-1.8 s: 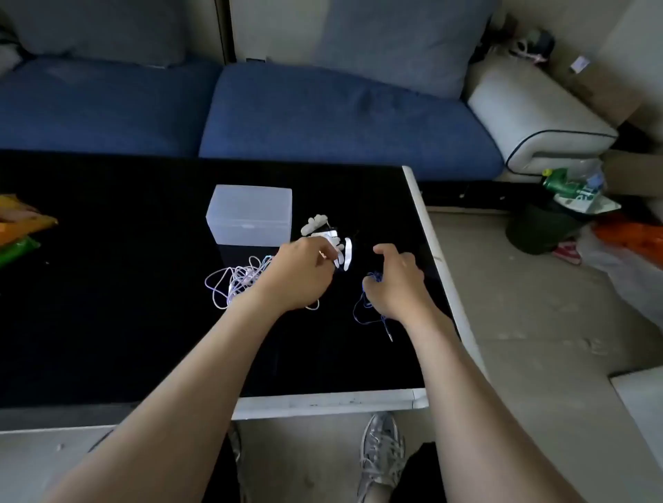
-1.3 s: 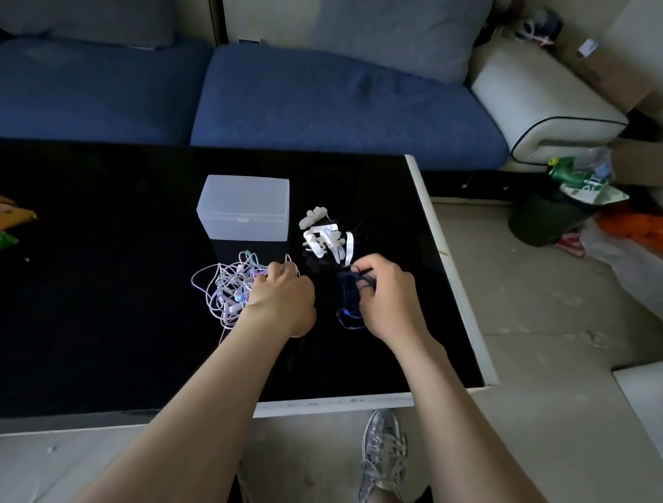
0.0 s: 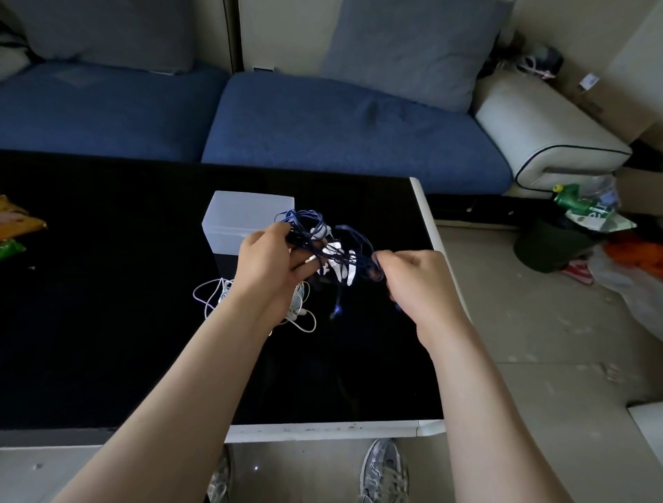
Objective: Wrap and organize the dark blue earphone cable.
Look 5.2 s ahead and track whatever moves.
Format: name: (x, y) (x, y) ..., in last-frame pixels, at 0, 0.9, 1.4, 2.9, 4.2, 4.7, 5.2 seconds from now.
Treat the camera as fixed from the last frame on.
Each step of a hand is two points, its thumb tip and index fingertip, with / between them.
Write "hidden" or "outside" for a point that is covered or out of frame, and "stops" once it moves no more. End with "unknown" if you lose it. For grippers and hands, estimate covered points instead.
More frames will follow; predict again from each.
dark blue earphone cable: (331, 247) (331, 247) (333, 249) (346, 292) (332, 285) (339, 299) (339, 294)
left hand: (289, 231)/(306, 231) (309, 206)/(313, 215) (309, 211)/(318, 226) (333, 274)/(327, 295) (311, 246)/(313, 266) (333, 266)/(351, 266) (331, 279)/(328, 291)
right hand: (379, 258)/(385, 285) (341, 271)/(336, 242) (359, 246)/(358, 267) (384, 258)/(382, 281) (373, 258)/(364, 260) (358, 260)/(360, 269) (377, 274)/(358, 266)

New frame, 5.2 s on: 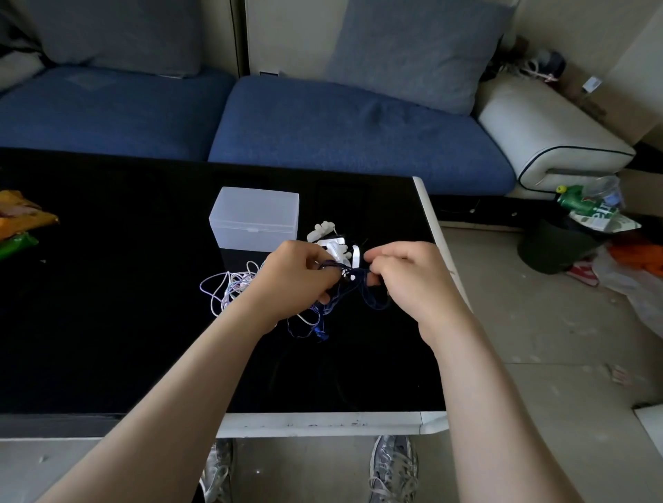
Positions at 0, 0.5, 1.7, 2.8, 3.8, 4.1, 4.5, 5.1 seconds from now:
dark blue earphone cable: (343, 283) (328, 284) (350, 268) (367, 262) (351, 263) (350, 252) (362, 272) (348, 281)
left hand: (335, 269)/(332, 281) (312, 256)/(327, 264) (329, 239)/(322, 263) (284, 238)/(294, 229) (316, 250)/(339, 258) (335, 263)/(346, 259) (305, 249)/(293, 286) (344, 245)/(360, 240)
right hand: (380, 264)/(361, 256) (346, 284)/(346, 269) (364, 238)/(373, 222) (382, 274)/(382, 233) (378, 256)/(369, 247) (394, 254)/(394, 241) (367, 247)/(362, 243) (361, 241)/(355, 228)

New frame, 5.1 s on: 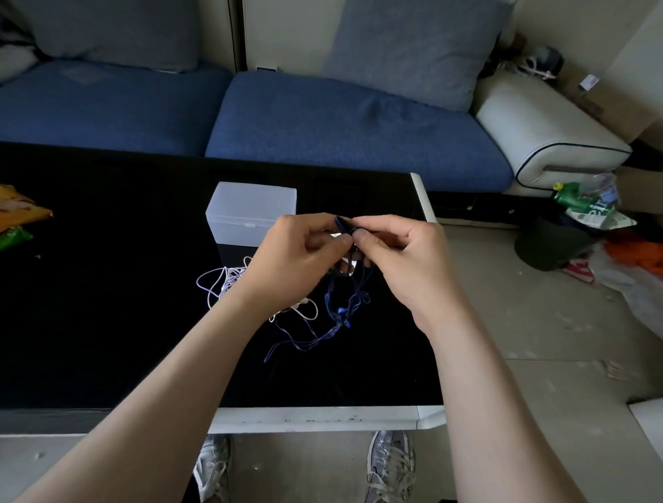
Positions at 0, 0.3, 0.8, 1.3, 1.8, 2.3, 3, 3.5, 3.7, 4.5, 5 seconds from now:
dark blue earphone cable: (345, 275) (338, 264) (346, 267) (327, 264) (324, 266) (322, 266) (329, 273) (332, 271) (331, 270) (323, 284) (328, 286)
left hand: (341, 239)/(357, 234) (345, 218)/(338, 235) (332, 227)/(336, 229) (318, 226)/(325, 238) (323, 226)/(328, 243) (314, 225)/(341, 244) (340, 249)/(352, 228) (343, 249)/(347, 232) (343, 251)/(347, 238) (322, 216)/(331, 217) (337, 243)/(333, 234)
right hand: (359, 235)/(353, 222) (378, 228)/(373, 224) (365, 253)/(344, 238) (359, 242)/(356, 262) (348, 251)/(351, 278) (356, 242)/(345, 254) (357, 242)/(340, 247) (354, 240)/(342, 239) (364, 241)/(350, 245) (355, 277)/(331, 243) (352, 240)/(343, 242)

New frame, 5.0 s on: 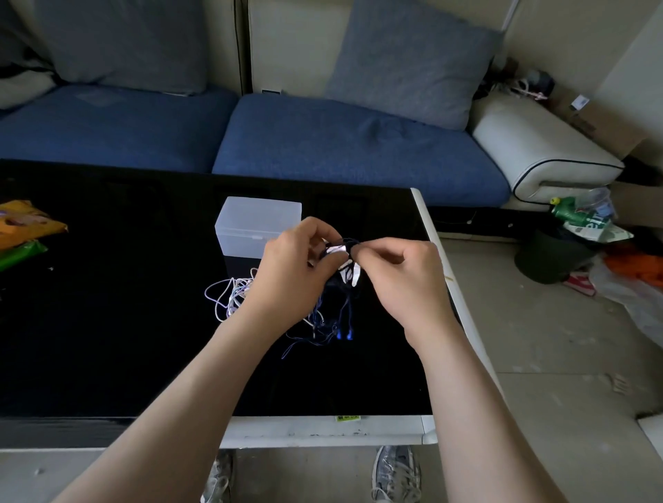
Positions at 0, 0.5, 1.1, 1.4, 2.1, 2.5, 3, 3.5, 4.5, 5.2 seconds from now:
dark blue earphone cable: (335, 294) (337, 291) (336, 284) (330, 289) (334, 269) (333, 270) (329, 274) (332, 273) (334, 270) (327, 281)
left hand: (343, 253)/(339, 244) (315, 247)/(319, 269) (332, 291)/(308, 282) (322, 272)/(304, 274) (350, 271)/(345, 259) (342, 282)/(350, 267) (299, 274)/(322, 256) (319, 270)/(318, 256) (319, 238)/(322, 243) (332, 231)/(336, 240)
right hand: (357, 249)/(349, 252) (349, 250)/(345, 263) (370, 275)/(361, 242) (356, 290)/(349, 295) (364, 261)/(350, 263) (371, 259)/(362, 280) (386, 254)/(403, 285) (368, 275)/(363, 283) (381, 226)/(357, 266) (327, 270)/(327, 262)

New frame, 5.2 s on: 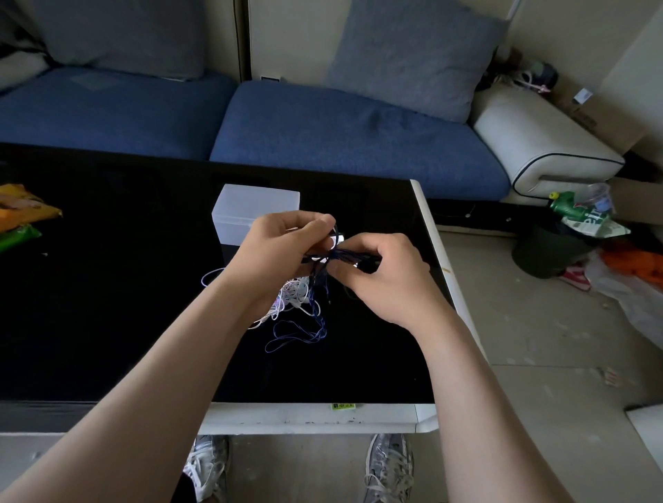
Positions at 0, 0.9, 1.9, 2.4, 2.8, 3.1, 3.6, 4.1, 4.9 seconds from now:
dark blue earphone cable: (324, 270) (334, 266) (322, 278) (324, 290) (334, 265) (335, 262) (356, 253) (363, 262) (352, 269)
left hand: (330, 219)/(334, 228) (340, 247)/(336, 245) (323, 207)/(307, 237) (341, 235)/(310, 260) (309, 262)/(310, 254) (325, 257)/(298, 275) (337, 280)/(329, 275) (362, 269)/(363, 279) (324, 244)/(337, 256)
right hand: (324, 258)/(324, 250) (358, 253)/(357, 218) (371, 300)/(347, 286) (338, 254)/(332, 265) (365, 244)/(354, 225) (384, 232)/(366, 215) (403, 208)/(408, 176) (412, 210)/(416, 168) (346, 304)/(371, 316)

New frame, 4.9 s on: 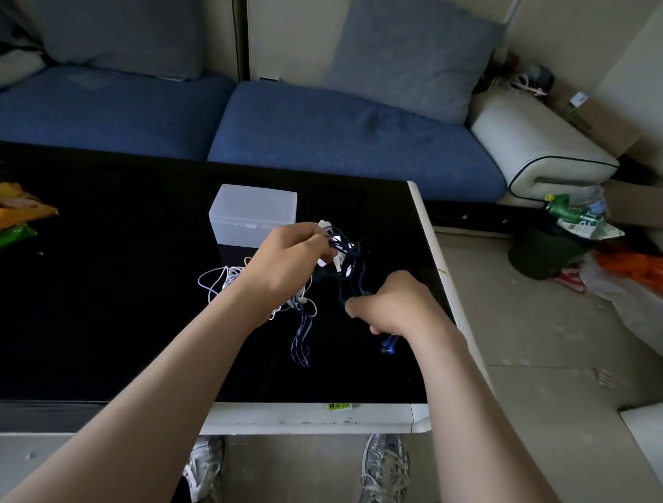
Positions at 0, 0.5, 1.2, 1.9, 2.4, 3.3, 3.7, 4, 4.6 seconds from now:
dark blue earphone cable: (348, 270) (337, 283) (338, 269) (344, 278) (332, 283) (324, 276) (322, 279) (324, 280) (321, 304)
left hand: (320, 244)/(333, 256) (312, 241)/(323, 264) (325, 246)/(345, 241) (330, 243)/(339, 243) (315, 225)/(321, 226) (315, 247)/(309, 239) (298, 197)/(316, 194) (314, 208)/(325, 211) (344, 245)/(349, 270)
right hand: (342, 304)/(367, 316) (356, 268)/(350, 282) (352, 244)/(336, 257) (358, 240)/(343, 256) (354, 243)/(339, 259) (359, 249)/(358, 276) (344, 271)/(348, 292) (343, 284)/(343, 287) (339, 256)/(326, 240)

